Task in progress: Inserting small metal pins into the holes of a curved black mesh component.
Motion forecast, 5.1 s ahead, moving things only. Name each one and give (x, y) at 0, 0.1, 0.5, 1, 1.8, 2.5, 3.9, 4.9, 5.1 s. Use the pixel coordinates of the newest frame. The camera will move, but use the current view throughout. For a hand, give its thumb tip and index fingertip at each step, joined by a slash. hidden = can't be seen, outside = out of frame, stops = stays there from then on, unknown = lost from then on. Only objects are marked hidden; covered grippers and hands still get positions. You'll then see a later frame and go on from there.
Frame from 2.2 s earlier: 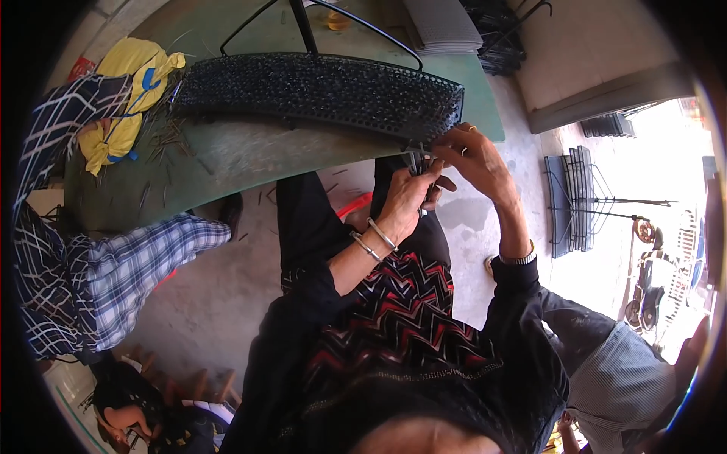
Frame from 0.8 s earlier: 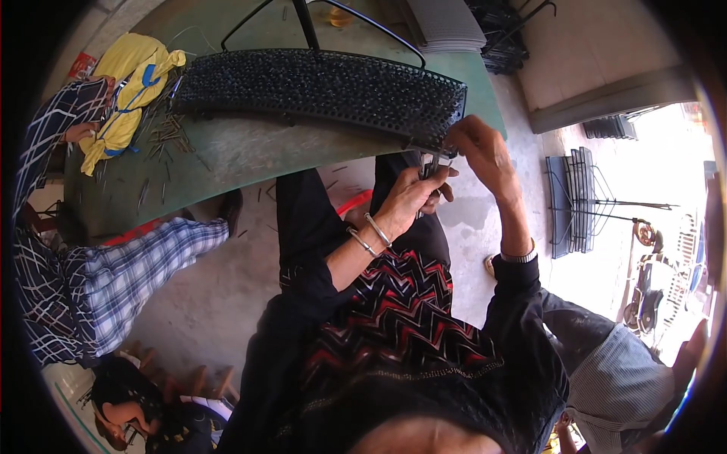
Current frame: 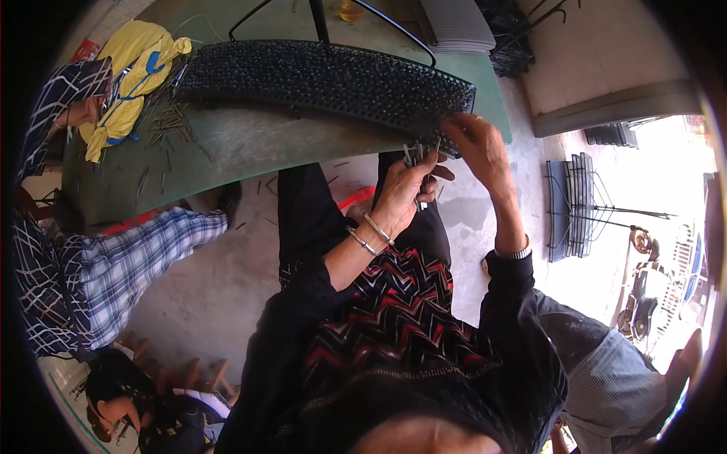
small metal pin: hidden hidden hidden hidden hidden hidden hidden (445, 152) (467, 140)
right hand: (449, 128)/(450, 123) (447, 140)/(446, 138) (469, 101)/(471, 99) (450, 110)/(453, 101) (471, 129)/(468, 129) (456, 105)/(456, 100) (470, 104)/(472, 101) (459, 149)/(457, 148) (478, 133)/(476, 133)

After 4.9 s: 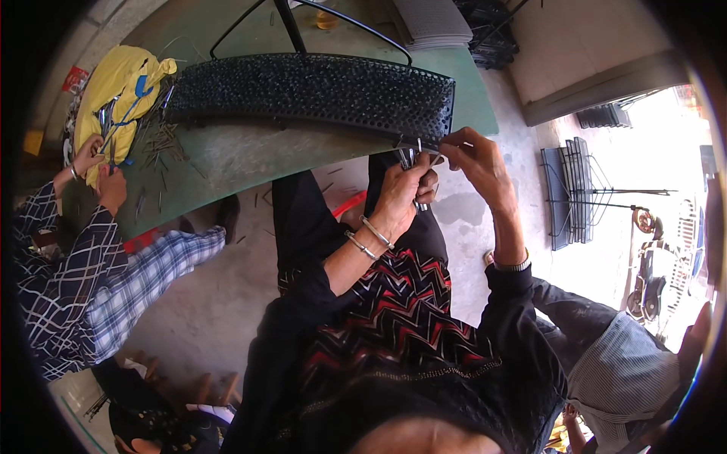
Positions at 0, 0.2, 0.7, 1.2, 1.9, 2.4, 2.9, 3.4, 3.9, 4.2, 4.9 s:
small metal pin: (432, 152) (454, 137) hidden hidden hidden hidden hidden hidden hidden hidden hidden
small metal pin: hidden hidden hidden hidden hidden hidden hidden hidden (424, 162) (435, 146) hidden
left hand: (430, 153)/(438, 164) (432, 149)/(442, 157) (435, 154)/(445, 165) (440, 159)/(449, 166) (432, 158)/(446, 169) (430, 159)/(436, 161) (429, 156)/(438, 167) (431, 159)/(437, 159) (433, 167)/(442, 171) (416, 153)/(433, 164) (415, 162)/(432, 166)
right hand: (446, 148)/(444, 147) (464, 129)/(463, 129) (455, 104)/(458, 102) (447, 142)/(446, 139) (465, 104)/(467, 100) (454, 121)/(455, 113) (477, 107)/(477, 103) (455, 127)/(455, 121) (436, 158)/(433, 158) (448, 132)/(445, 131) (441, 99)/(443, 96)

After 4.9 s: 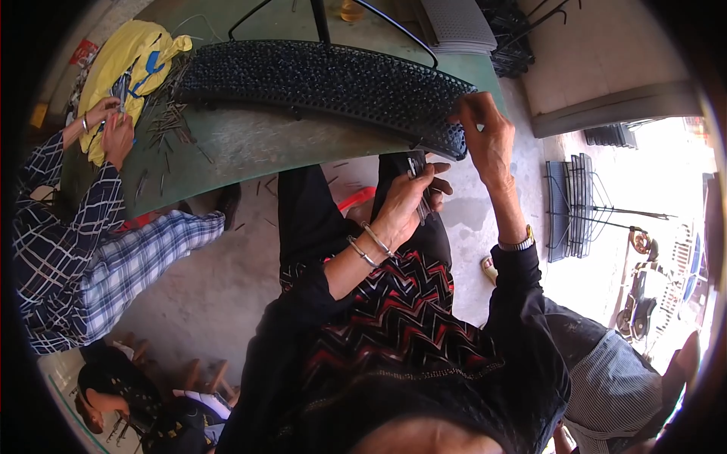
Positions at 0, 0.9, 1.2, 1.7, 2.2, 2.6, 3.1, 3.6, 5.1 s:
bunch of small metal pins: (417, 168) (415, 168) (414, 171) (419, 169) (416, 168) (420, 167) (423, 167) (421, 173) (429, 153)
left hand: (432, 164)/(447, 169) (430, 163)/(447, 171) (430, 167)/(446, 174) (434, 163)/(450, 169) (434, 163)/(447, 171) (437, 163)/(451, 172) (443, 165)/(458, 174) (443, 170)/(452, 177) (444, 148)/(458, 161)
right hand: (463, 105)/(465, 102) (461, 106)/(462, 102) (458, 111)/(458, 105) (445, 110)/(443, 104) (446, 157)/(442, 151) (473, 113)/(475, 111) (456, 112)/(458, 108) (445, 154)/(444, 148) (480, 118)/(480, 115)

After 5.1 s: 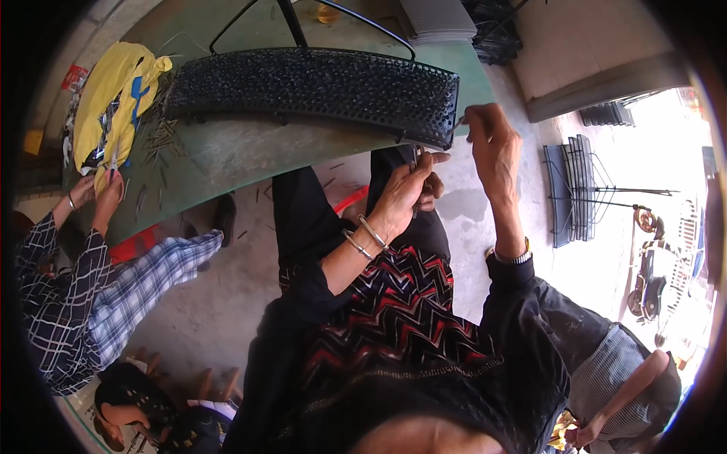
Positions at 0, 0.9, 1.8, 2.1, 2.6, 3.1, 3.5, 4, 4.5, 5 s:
bunch of small metal pins: (417, 159) (427, 168) (427, 167) (429, 170) (420, 161) (408, 163) (395, 161) (399, 161) (403, 162) (384, 154)
small metal pin: hidden hidden hidden (440, 159) (432, 144) hidden hidden hidden hidden hidden
left hand: (432, 153)/(448, 164) (444, 162)/(456, 175) (445, 163)/(451, 182) (449, 166)/(458, 183) (438, 156)/(449, 172) (422, 155)/(439, 169) (414, 150)/(432, 159) (414, 151)/(434, 158) (425, 157)/(436, 163) (401, 146)/(414, 159)
right hand: (470, 117)/(469, 113) (441, 151)/(441, 146) (452, 135)/(454, 128) (461, 139)/(458, 138) (443, 128)/(443, 128) (432, 93)/(435, 91) (427, 93)/(427, 89) (418, 102)/(414, 94) (420, 148)/(416, 142) (425, 117)/(421, 116)

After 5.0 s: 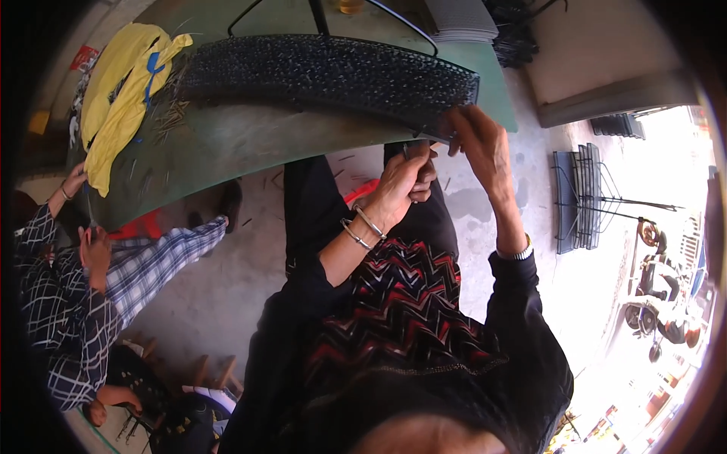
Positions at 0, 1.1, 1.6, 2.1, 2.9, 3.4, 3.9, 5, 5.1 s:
bunch of small metal pins: (409, 153) (411, 178) (426, 167) (427, 162) (433, 208) (426, 226) (427, 216) (439, 184) (439, 183)
left hand: (428, 146)/(439, 161) (429, 172)/(435, 177) (443, 169)/(451, 181) (445, 165)/(455, 173) (450, 195)/(464, 201) (445, 225)/(455, 239) (446, 214)/(459, 230) (448, 185)/(464, 193) (448, 182)/(464, 188)
right hand: (455, 119)/(449, 118) (466, 111)/(468, 106) (443, 160)/(441, 157) (457, 153)/(453, 151) (480, 203)/(480, 193) (460, 218)/(456, 205) (476, 198)/(471, 196) (474, 127)/(472, 114) (476, 127)/(474, 113)

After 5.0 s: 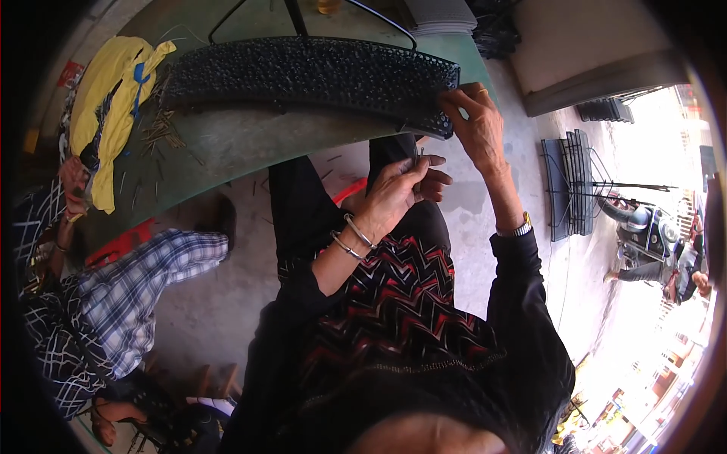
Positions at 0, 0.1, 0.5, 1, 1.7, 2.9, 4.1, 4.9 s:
bunch of small metal pins: hidden hidden hidden hidden hidden hidden (185, 65) (203, 92)
left hand: (425, 157)/(442, 165) (425, 155)/(442, 161) (437, 154)/(451, 158) (438, 134)/(454, 145) (450, 132)/(461, 149) (295, 122)/(303, 126) (200, 69)/(177, 61) (200, 97)/(199, 86)
right hand: (447, 105)/(444, 94) (448, 106)/(446, 93) (445, 147)/(441, 145) (474, 95)/(474, 92) (455, 129)/(452, 129) (444, 101)/(442, 91) (354, 163)/(348, 161) (343, 143)/(339, 140)

